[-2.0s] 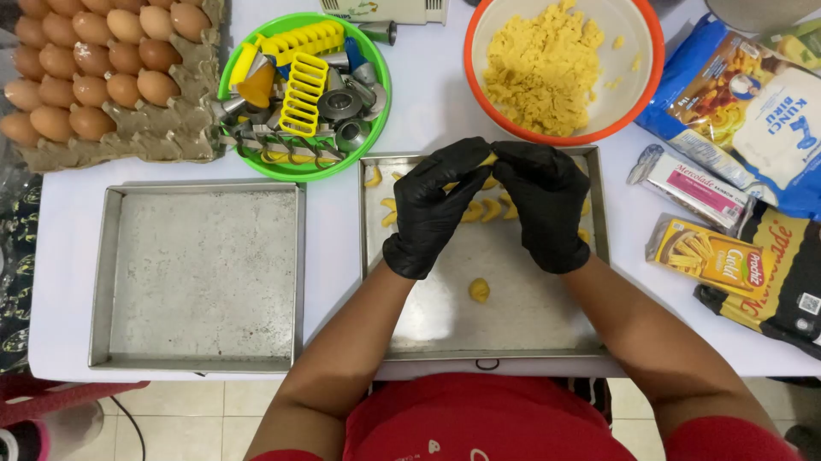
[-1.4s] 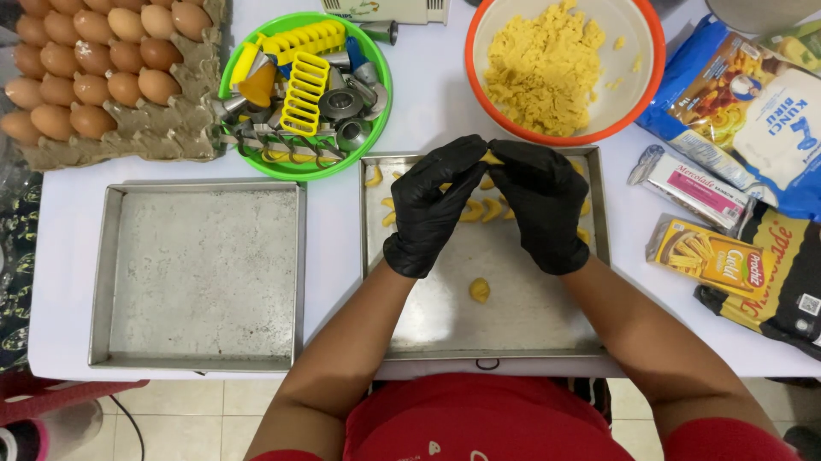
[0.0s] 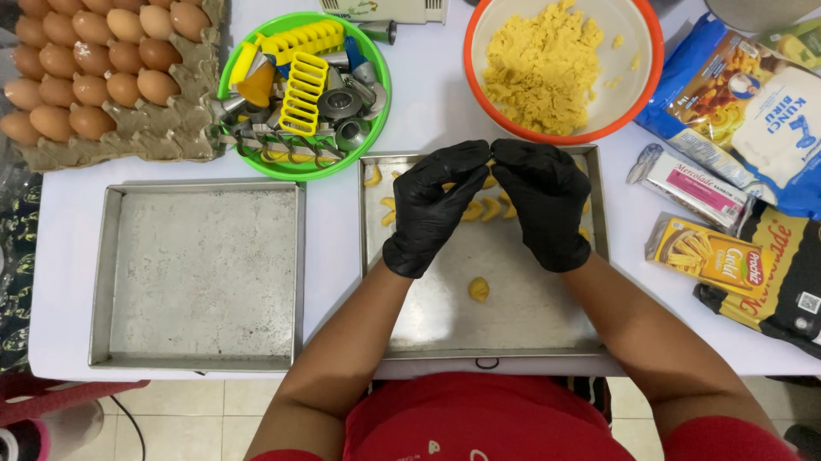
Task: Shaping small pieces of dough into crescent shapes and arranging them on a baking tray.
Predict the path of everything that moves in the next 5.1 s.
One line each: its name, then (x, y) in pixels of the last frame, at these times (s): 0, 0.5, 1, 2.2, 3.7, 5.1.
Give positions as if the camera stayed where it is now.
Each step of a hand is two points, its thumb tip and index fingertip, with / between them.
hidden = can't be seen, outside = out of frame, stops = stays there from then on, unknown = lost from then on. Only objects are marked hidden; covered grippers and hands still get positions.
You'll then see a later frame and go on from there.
left hand: (483, 170)/(483, 154) (491, 180)/(474, 151) (491, 184)/(476, 148) (501, 192)/(478, 156) (464, 163)/(483, 158) (483, 162)/(461, 121)
right hand: (483, 158)/(504, 155) (484, 160)/(505, 152) (486, 161)/(508, 150) (489, 162)/(510, 145) (498, 163)/(521, 144) (492, 158)/(505, 127)

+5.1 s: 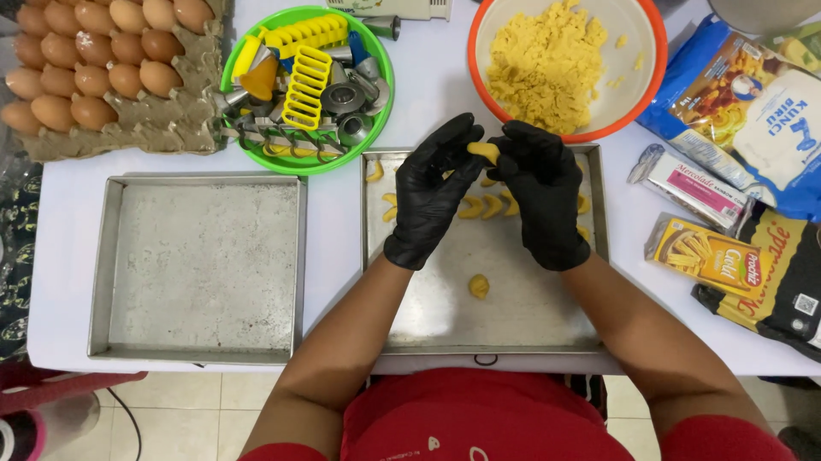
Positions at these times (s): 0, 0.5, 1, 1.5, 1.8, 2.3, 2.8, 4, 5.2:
small yellow dough crescent: (485, 150) (481, 158) (480, 155) (491, 162) (490, 164) (497, 168) (496, 165) (491, 153) (494, 159)
left hand: (488, 160)/(467, 119) (479, 153)/(470, 127) (482, 154)/(468, 130) (491, 169)/(475, 149) (489, 168)/(474, 151) (489, 164)/(473, 146) (483, 162)/(465, 141) (486, 157)/(475, 138) (492, 156)/(484, 140)
right hand: (496, 156)/(510, 126) (475, 165)/(488, 140) (487, 158)/(488, 140) (477, 166)/(487, 144) (475, 169)/(487, 144) (475, 170)/(485, 150) (474, 173)/(485, 150) (479, 162)/(491, 142) (486, 160)/(507, 141)

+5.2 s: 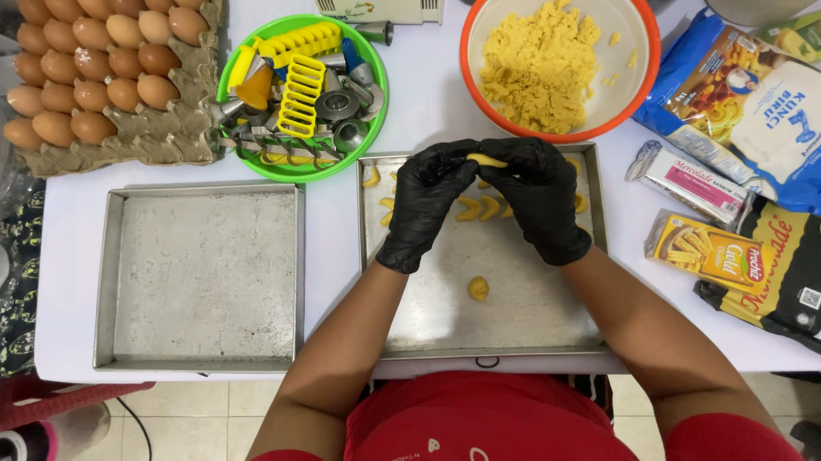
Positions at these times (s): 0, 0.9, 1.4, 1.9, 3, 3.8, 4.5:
small yellow dough crescent: (486, 160) (486, 149) (472, 149) (467, 153) (469, 153) (469, 154) (460, 157)
left hand: (484, 157)/(476, 141) (488, 167)/(473, 141) (475, 157)/(462, 138) (476, 153)/(465, 139) (476, 155)/(471, 142) (474, 156)/(461, 130) (482, 163)/(461, 125)
right hand: (478, 161)/(498, 142) (483, 159)/(507, 117) (481, 166)/(492, 130) (480, 162)/(479, 129) (472, 164)/(491, 130) stops

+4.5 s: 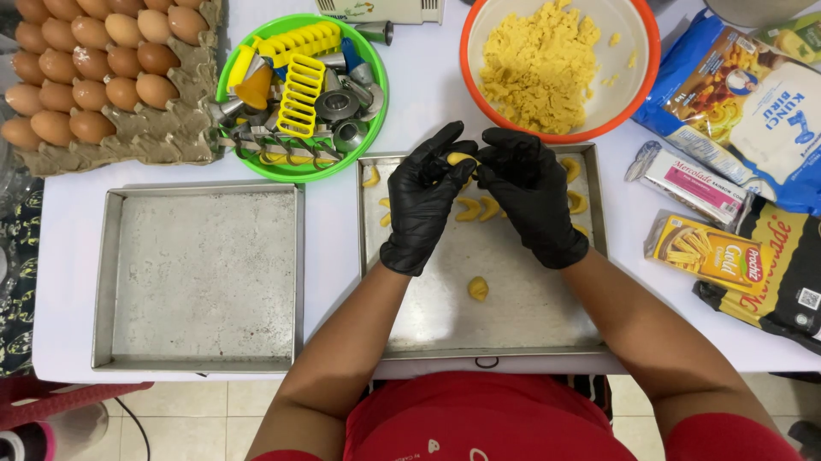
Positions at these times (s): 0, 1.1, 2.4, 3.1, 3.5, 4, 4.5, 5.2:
left hand: (482, 163)/(461, 126) (479, 162)/(461, 135) (477, 159)/(463, 136) (476, 159)/(462, 138) (473, 153)/(462, 132) (471, 151)/(463, 137) (474, 156)/(466, 145) (455, 152)/(459, 136)
right hand: (473, 172)/(488, 133) (471, 166)/(487, 141) (465, 165)/(488, 140) (465, 171)/(479, 147) (473, 160)/(486, 133) (468, 171)/(481, 146) (467, 174)/(483, 148) (467, 174)/(488, 142)

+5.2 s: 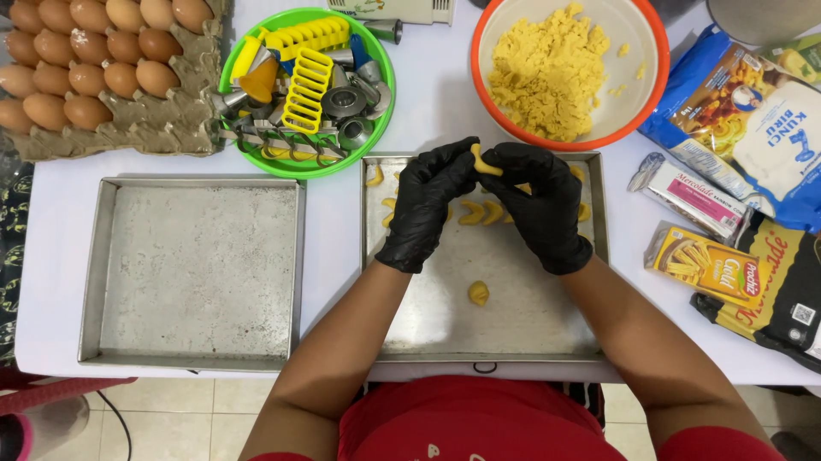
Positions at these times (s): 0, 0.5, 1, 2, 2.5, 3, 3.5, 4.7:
left hand: (465, 155)/(469, 139) (477, 155)/(471, 145) (491, 161)/(475, 144) (477, 163)/(468, 141) (468, 160)/(461, 136) (484, 160)/(474, 141) (482, 158)/(474, 142) (485, 166)/(477, 141)
right hand: (476, 178)/(498, 147) (471, 178)/(495, 147) (474, 176)/(490, 155) (484, 171)/(501, 157) (476, 175)/(492, 153) (485, 170)/(492, 163) (474, 179)/(489, 157) (480, 170)/(487, 154)

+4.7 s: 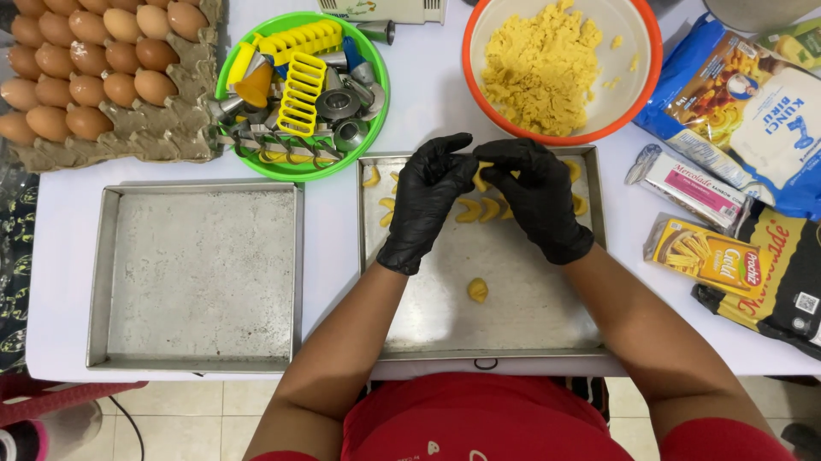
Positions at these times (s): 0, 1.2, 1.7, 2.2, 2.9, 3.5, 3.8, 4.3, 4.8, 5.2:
small yellow dough crescent: (481, 173) (484, 162) (483, 163) (478, 161) (470, 158) (472, 156) (476, 157) (473, 155) (483, 163) (486, 167)
left hand: (478, 163)/(469, 139) (479, 167)/(462, 139) (487, 165)/(471, 148) (474, 167)/(475, 147) (465, 153)/(457, 137) (471, 156)/(468, 138) stops
right hand: (473, 168)/(480, 151) (476, 164)/(484, 142) (480, 164)/(486, 148) (486, 160)/(489, 151) (488, 161)/(501, 137) (471, 162)/(484, 148) (467, 172)/(486, 150) (474, 170)/(494, 137) (476, 169)/(491, 144) (464, 174)/(481, 149)

